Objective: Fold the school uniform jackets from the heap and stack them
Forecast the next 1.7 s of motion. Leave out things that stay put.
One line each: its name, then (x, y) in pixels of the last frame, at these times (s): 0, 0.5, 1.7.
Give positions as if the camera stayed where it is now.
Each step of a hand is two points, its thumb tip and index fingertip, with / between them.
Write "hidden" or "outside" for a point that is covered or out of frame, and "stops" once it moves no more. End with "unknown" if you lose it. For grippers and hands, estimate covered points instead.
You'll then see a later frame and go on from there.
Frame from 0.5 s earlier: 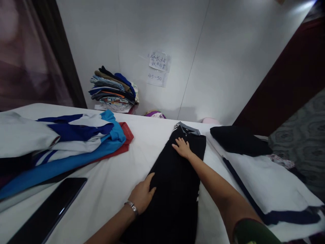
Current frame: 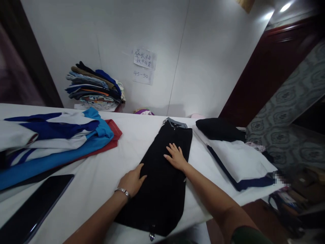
left hand: (144, 174)/(142, 164) (149, 170)/(149, 166) (101, 152)/(96, 151)
right hand: (164, 156)/(165, 148) (187, 143)/(188, 138) (189, 148)/(189, 142)

